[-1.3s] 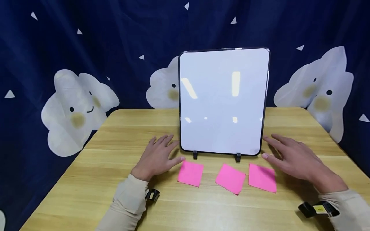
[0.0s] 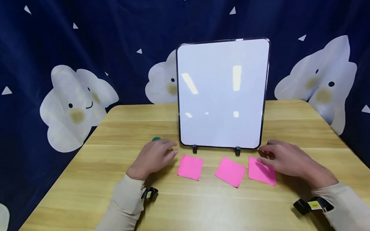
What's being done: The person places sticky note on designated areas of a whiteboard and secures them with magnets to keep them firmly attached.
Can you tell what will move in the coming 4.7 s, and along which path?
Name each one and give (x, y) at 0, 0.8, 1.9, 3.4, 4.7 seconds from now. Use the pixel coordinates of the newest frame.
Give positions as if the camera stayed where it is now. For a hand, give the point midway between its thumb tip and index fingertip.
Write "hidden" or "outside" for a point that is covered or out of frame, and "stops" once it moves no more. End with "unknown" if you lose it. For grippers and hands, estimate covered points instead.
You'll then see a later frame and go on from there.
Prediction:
pink sticky note: (262, 171) (264, 168) (265, 167) (261, 164) (253, 152)
left hand: (175, 150) (160, 146) (158, 151) (155, 159) (153, 159)
right hand: (258, 158) (261, 161) (264, 158) (259, 153) (258, 147)

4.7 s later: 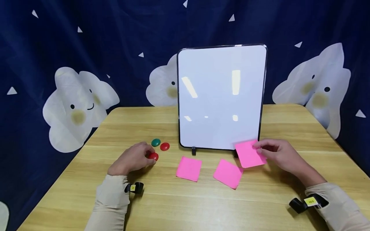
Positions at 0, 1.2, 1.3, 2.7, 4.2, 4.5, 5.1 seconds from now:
pink sticky note: (250, 154) (247, 140) (247, 139) (248, 118) (248, 113) (248, 113) (249, 111)
round red magnet: (154, 157) (154, 155) (154, 155) (155, 150) (160, 146) stops
left hand: (153, 160) (153, 159) (153, 158) (154, 154) (160, 150) stops
right hand: (255, 149) (251, 134) (250, 132) (254, 115) (257, 110) (257, 108) (257, 107)

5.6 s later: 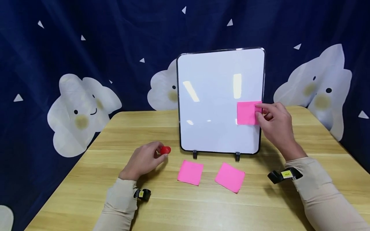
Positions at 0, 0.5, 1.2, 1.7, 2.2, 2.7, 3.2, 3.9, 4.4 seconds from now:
round red magnet: (164, 150) (166, 150) (176, 145) (184, 136) (192, 130) (196, 126) (203, 120) (215, 115) (225, 111)
left hand: (163, 154) (165, 152) (177, 148) (184, 140) (192, 135) (196, 129) (203, 123) (216, 118) (226, 112)

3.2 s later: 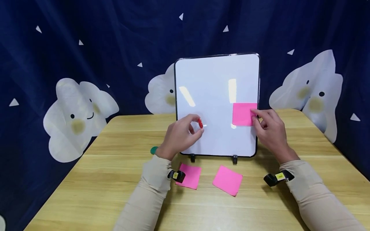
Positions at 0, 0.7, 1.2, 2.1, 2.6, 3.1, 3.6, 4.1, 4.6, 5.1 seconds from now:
round red magnet: (201, 123) (213, 118) (222, 114) (233, 108) (238, 105) (243, 103) (247, 101) stops
left hand: (201, 126) (213, 121) (223, 115) (233, 108) (239, 105) (244, 103) (247, 101) (247, 100) (247, 101) (242, 104)

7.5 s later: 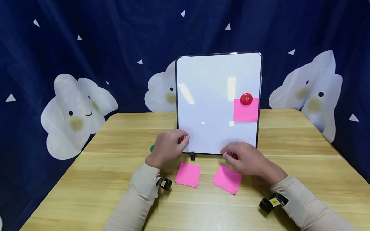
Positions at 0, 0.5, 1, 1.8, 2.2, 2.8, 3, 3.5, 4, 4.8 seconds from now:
pink sticky note: (228, 179) (228, 179) (228, 179) (228, 179) (227, 179) (225, 182) (224, 182) (220, 180) (219, 178) (217, 178)
left hand: (186, 139) (171, 134) (160, 136) (156, 142) (156, 145) (157, 147) (157, 147) (156, 148) (156, 148) (156, 143)
right hand: (222, 157) (221, 161) (221, 163) (223, 166) (225, 171) (221, 173) (221, 175) (220, 173) stops

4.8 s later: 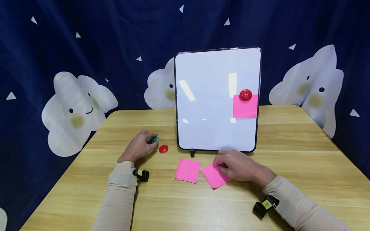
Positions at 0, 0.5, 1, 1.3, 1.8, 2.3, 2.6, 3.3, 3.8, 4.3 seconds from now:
pink sticky note: (216, 175) (212, 169) (212, 166) (211, 163) (212, 161) (211, 159) (212, 156) (212, 155) (212, 151) (214, 147)
round green magnet: (155, 139) (154, 138) (155, 137) (155, 137) (157, 137) (158, 136) (160, 136) (162, 135) (164, 134) (163, 131)
left hand: (156, 140) (155, 138) (156, 138) (156, 137) (156, 137) (158, 137) (160, 137) (162, 136) (163, 134) (164, 132)
right hand: (216, 169) (214, 165) (215, 163) (215, 162) (215, 159) (216, 156) (217, 153) (218, 153) (219, 150) (220, 146)

